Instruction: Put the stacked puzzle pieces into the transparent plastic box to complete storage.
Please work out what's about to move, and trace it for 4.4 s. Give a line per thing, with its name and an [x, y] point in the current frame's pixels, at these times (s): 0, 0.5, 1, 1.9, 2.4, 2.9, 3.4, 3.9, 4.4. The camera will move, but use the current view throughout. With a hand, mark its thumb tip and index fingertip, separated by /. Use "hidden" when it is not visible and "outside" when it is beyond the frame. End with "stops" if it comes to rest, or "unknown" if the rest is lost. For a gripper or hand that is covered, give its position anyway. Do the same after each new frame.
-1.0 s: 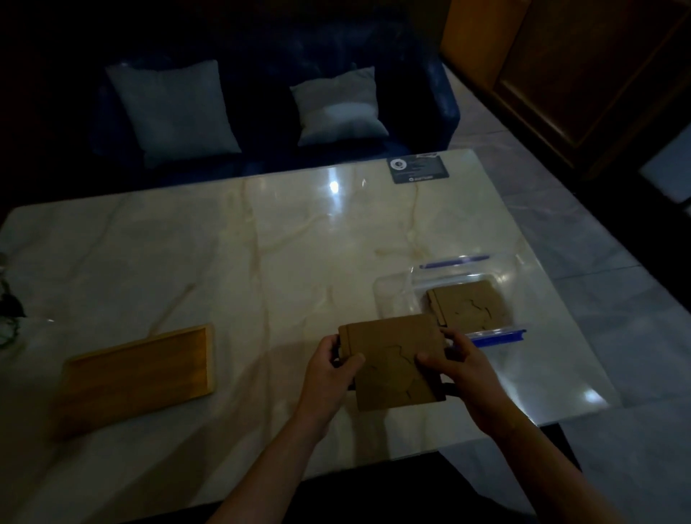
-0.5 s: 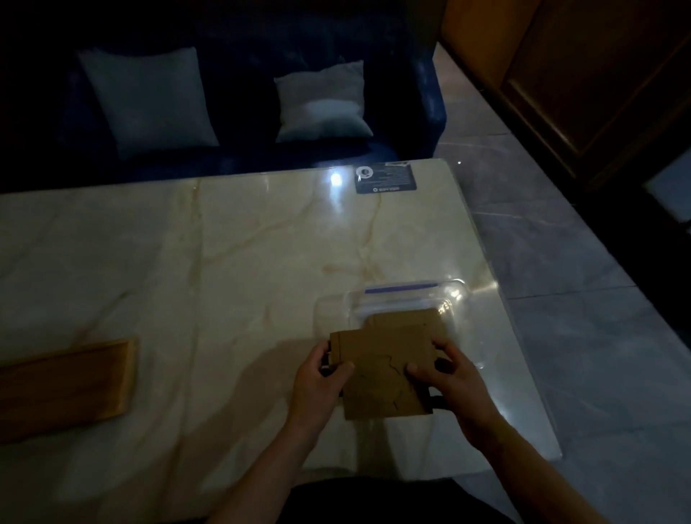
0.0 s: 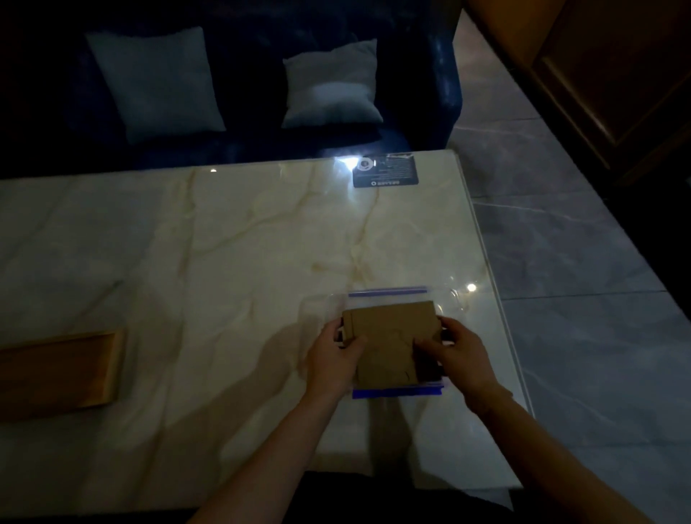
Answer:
left hand: [362, 335]/[354, 321] [366, 335]/[360, 323] [367, 340]/[361, 331] [373, 351]/[364, 339] [392, 334]/[383, 307] [394, 347]/[389, 315] [409, 351]/[407, 314] [401, 344]/[396, 300] [369, 342]/[370, 337]
right hand: [416, 337]/[427, 316] [415, 333]/[419, 332] [417, 340]/[423, 342] [403, 348]/[411, 346] [396, 394]/[419, 332] [395, 392]/[423, 357] [392, 388]/[415, 352] [392, 395]/[410, 342] [405, 342]/[408, 330]

